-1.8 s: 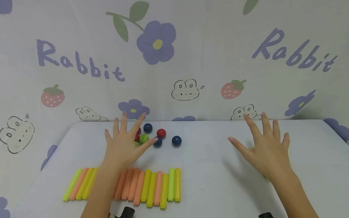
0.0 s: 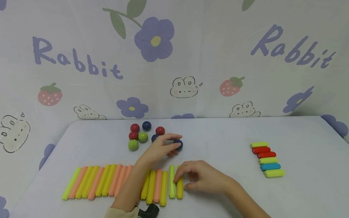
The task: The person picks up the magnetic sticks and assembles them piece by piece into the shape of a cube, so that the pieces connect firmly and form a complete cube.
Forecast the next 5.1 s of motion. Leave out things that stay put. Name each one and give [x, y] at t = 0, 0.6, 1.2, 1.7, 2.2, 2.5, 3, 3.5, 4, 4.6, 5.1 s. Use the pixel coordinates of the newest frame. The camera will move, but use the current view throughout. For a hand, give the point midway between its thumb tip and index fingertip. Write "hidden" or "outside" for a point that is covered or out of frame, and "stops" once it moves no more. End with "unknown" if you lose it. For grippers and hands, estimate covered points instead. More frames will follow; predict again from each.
long yellow magnetic stick: [180, 182] [183, 182] [195, 159] [196, 158] [198, 154] [199, 151] [199, 150] [193, 145] [196, 141] [200, 144] [205, 146]
dark blue magnetic ball: [178, 145] [179, 148] [179, 141] [184, 142] [190, 134] [193, 130] [200, 128] [211, 136] [216, 137] [222, 145] [224, 147]
dark blue magnetic ball: [155, 139] [155, 139] [155, 139] [155, 139] [156, 139] [157, 139] [161, 145] [168, 146] [176, 145] [180, 142] [186, 143]
left hand: [183, 138] [185, 142] [184, 137] [187, 136] [168, 128] [163, 132] [168, 140] [174, 141] [181, 140] [184, 138] [188, 140]
right hand: [181, 178] [183, 179] [191, 153] [193, 149] [197, 144] [198, 142] [199, 141] [198, 141] [201, 137] [206, 139] [210, 143]

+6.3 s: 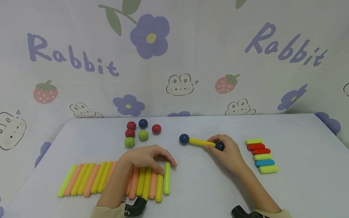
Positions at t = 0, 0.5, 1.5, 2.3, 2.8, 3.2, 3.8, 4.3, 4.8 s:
long yellow magnetic stick: [202, 143] [203, 143] [201, 150] [198, 155] [204, 153] [206, 152] [206, 152] [206, 153] [206, 156]
dark blue magnetic ball: [220, 146] [220, 146] [209, 167] [204, 174] [208, 172] [210, 171] [210, 172] [210, 171] [210, 175]
dark blue magnetic ball: [184, 139] [184, 139] [195, 134] [193, 139] [200, 137] stops
long lime magnetic stick: [167, 178] [174, 173] [171, 143] [176, 141] [184, 138] stops
green magnetic ball: [143, 135] [143, 135] [143, 135] [143, 135] [143, 135] [143, 135] [143, 133] [146, 137] [158, 142]
left hand: [174, 164] [176, 161] [174, 142] [178, 139] [184, 136] [181, 136] [156, 128] [155, 134] [165, 138]
right hand: [207, 141] [208, 141] [201, 146] [197, 151] [204, 149] [206, 147] [208, 131] [204, 131] [201, 133]

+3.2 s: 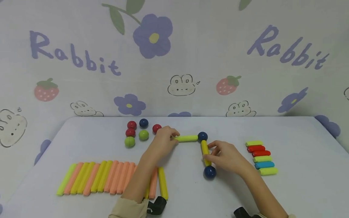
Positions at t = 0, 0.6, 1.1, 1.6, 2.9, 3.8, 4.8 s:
dark blue magnetic ball: [203, 137] [203, 137] [202, 137] [202, 139] [212, 138] stops
long lime magnetic stick: [186, 139] [185, 139] [186, 139] [185, 141] [194, 137] stops
green magnetic ball: [143, 135] [144, 133] [147, 137] [158, 142] [177, 135] stops
left hand: [181, 136] [157, 128] [155, 134] [166, 138] [173, 134] [174, 152] [172, 172]
right hand: [206, 148] [208, 132] [204, 132] [201, 134] [210, 133] stops

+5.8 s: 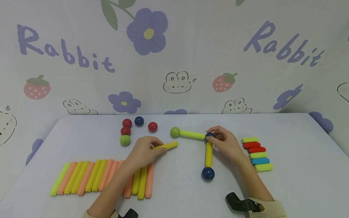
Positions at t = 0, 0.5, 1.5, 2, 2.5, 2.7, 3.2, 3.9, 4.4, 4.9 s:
long yellow magnetic stick: [209, 154] [209, 158] [204, 177] [205, 175] [206, 172] [205, 173] [206, 174] stops
dark blue magnetic ball: [208, 174] [206, 178] [189, 193] [189, 191] [186, 180] stops
dark blue magnetic ball: [210, 137] [212, 140] [216, 163] [218, 163] [223, 162] [224, 166] [226, 169] stops
long lime magnetic stick: [193, 135] [194, 137] [199, 149] [202, 147] [211, 147] [215, 149] [217, 152] [216, 152] [216, 152] [218, 155]
green magnetic ball: [175, 132] [177, 133] [184, 139] [190, 135] [202, 132] [206, 133] [209, 136] stops
long yellow magnetic stick: [165, 147] [162, 142] [170, 148] [175, 144] [185, 136] [188, 135] [192, 136] stops
green magnetic ball: [125, 140] [125, 140] [125, 140] [125, 140] [125, 140] [125, 140] [127, 143] [137, 147] [150, 142] [163, 139]
left hand: [169, 145] [167, 140] [172, 146] [170, 142] [151, 130] [145, 128] [140, 133] [151, 142] [160, 137] [170, 134]
right hand: [207, 132] [207, 135] [195, 144] [198, 141] [207, 139] [210, 141] [213, 141] [199, 133] stops

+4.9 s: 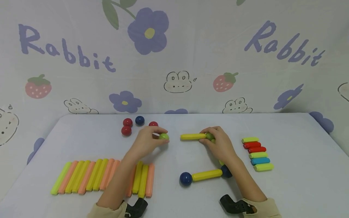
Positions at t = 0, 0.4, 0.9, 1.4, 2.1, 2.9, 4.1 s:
dark blue magnetic ball: [186, 179] [186, 180] [188, 182] [187, 178] [182, 172] stops
green magnetic ball: [164, 138] [170, 139] [176, 140] [179, 137] [179, 132] stops
long peach magnetic stick: [150, 180] [150, 180] [150, 180] [150, 180] [150, 180] [158, 187] [177, 150]
left hand: [171, 134] [177, 135] [180, 136] [174, 135] [158, 157] [171, 174] [177, 137]

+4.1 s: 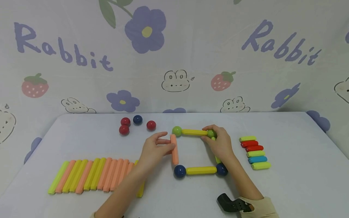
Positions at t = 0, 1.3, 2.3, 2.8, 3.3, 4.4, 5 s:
long yellow magnetic stick: [142, 183] [142, 183] [142, 183] [142, 183] [149, 184] [158, 166] [177, 148]
short lime magnetic stick: [248, 138] [248, 138] [248, 138] [248, 138] [248, 138] [240, 126] [220, 130]
left hand: [174, 136] [179, 145] [165, 146] [149, 157] [160, 172] [169, 154] [185, 139]
right hand: [204, 131] [202, 133] [220, 128] [241, 127] [238, 134] [229, 124] [211, 129]

